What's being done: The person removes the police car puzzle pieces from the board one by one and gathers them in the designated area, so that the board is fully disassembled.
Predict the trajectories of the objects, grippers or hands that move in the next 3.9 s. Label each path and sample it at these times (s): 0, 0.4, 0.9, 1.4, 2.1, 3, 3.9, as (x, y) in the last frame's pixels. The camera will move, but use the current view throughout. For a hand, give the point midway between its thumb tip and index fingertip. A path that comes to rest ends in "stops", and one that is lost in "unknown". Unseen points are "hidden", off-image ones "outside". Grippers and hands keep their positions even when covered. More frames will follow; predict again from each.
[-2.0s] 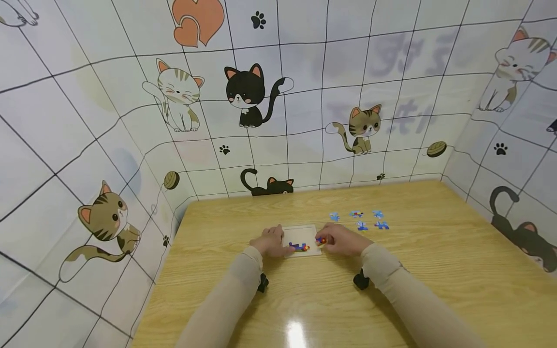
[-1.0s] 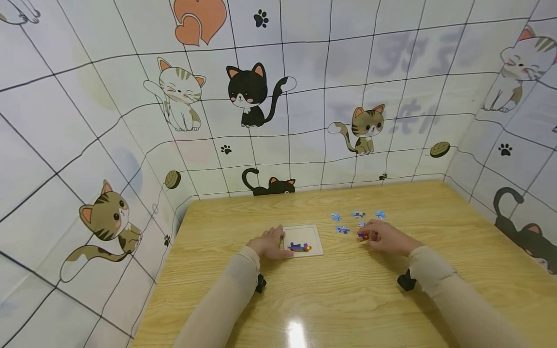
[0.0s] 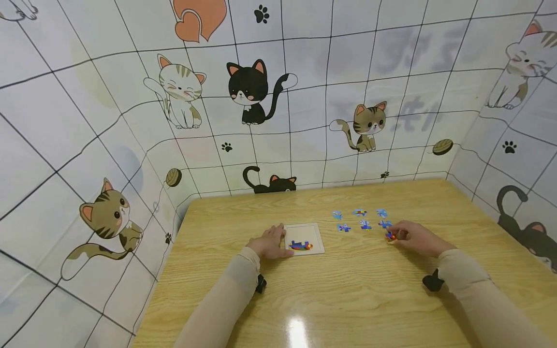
right hand: (395, 236) (394, 236) (388, 234) (348, 229) (311, 243) (307, 247) (308, 246)

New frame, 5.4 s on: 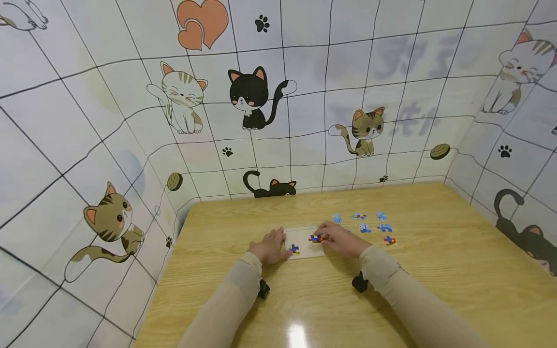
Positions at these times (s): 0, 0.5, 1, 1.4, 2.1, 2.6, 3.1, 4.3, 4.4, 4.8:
blue and red puzzle piece: (317, 238) (329, 236) (344, 235) (357, 237) (369, 241) (370, 241) hidden (371, 241) stops
right hand: (320, 240) (332, 237) (347, 236) (360, 236) (373, 241) (375, 241) (357, 233) (297, 251) stops

